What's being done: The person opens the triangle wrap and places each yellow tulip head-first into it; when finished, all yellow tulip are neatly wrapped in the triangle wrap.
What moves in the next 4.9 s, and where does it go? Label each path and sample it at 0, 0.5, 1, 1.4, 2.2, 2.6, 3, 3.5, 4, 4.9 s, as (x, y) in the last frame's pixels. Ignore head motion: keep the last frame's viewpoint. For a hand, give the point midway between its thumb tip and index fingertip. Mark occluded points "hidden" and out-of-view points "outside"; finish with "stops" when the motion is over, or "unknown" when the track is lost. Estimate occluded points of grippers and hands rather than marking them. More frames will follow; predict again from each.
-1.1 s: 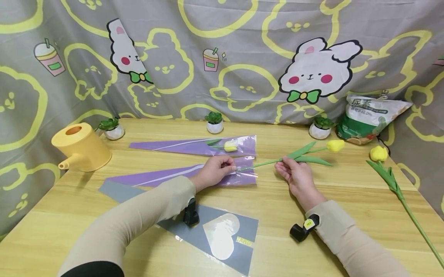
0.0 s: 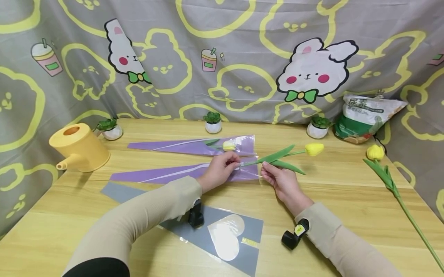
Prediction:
yellow tulip with green stem: (264, 160) (263, 163) (262, 167) (262, 167) (266, 170) (266, 170) (266, 169) (265, 169) (252, 171) (247, 173)
right hand: (265, 164) (267, 170) (273, 177) (286, 158) (285, 161) (283, 170) (284, 169) (281, 170) (272, 174) (290, 158)

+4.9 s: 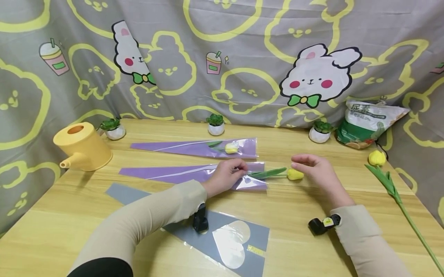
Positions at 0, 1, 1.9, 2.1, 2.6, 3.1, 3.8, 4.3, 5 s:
yellow tulip with green stem: (250, 175) (247, 176) (238, 174) (234, 174) (230, 174) (229, 174) (226, 174) (220, 174) (215, 174)
right hand: (293, 162) (297, 173) (287, 170) (284, 172) (278, 173) (276, 172) (274, 172) (268, 174) (265, 174)

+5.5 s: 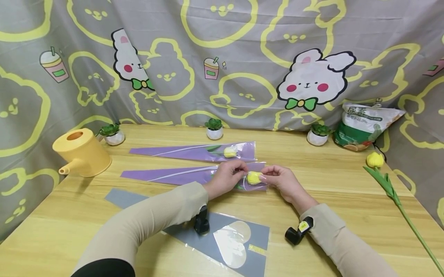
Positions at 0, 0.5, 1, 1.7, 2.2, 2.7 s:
yellow tulip with green stem: (212, 177) (211, 176) (207, 176) (200, 176) stops
right hand: (260, 177) (259, 177) (255, 178) (251, 177) (247, 175) (270, 172)

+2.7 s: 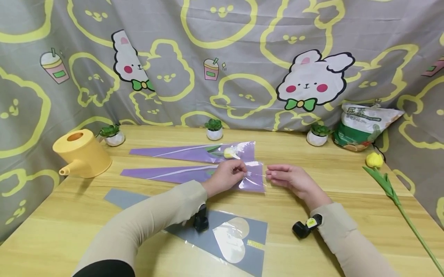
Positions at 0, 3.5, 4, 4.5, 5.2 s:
yellow tulip with green stem: (396, 200) hidden (342, 178) (325, 182) (301, 187)
gray triangle flower wrap with heart window: (201, 232) (190, 209) stops
left hand: (247, 175) (245, 211) (244, 207) (241, 204) (235, 204)

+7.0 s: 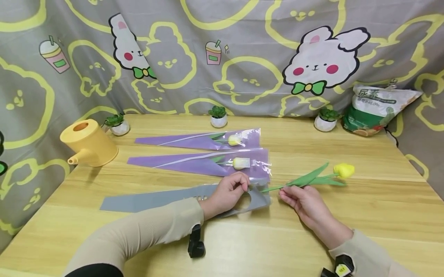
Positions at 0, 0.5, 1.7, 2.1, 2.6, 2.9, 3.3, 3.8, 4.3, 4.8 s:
yellow tulip with green stem: (289, 185) (288, 190) (289, 190) (289, 191) (286, 193) (281, 194) (272, 197) (258, 198) (246, 197) (244, 197)
gray triangle flower wrap with heart window: (193, 199) (192, 198) (193, 199) (195, 197) (197, 194) (197, 194) (198, 194) stops
left hand: (247, 191) (246, 191) (248, 192) (248, 196) (249, 196) (250, 196) (250, 195) (253, 194) (263, 189) (259, 190)
right hand: (286, 190) (307, 198) (315, 181) (312, 188) (313, 192) (311, 195) (299, 201) (283, 204) (272, 205) (270, 203)

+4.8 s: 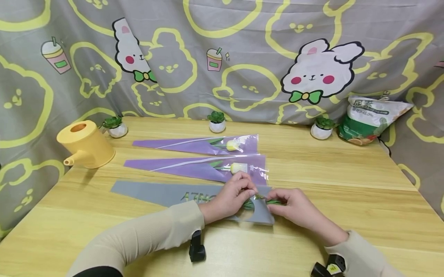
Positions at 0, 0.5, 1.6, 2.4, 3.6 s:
yellow tulip with green stem: (242, 202) (241, 202) (240, 203) (237, 201) (226, 199)
left hand: (257, 195) (254, 192) (257, 192) (262, 202) (258, 190)
right hand: (267, 207) (277, 204) (295, 204) (291, 200) (279, 199)

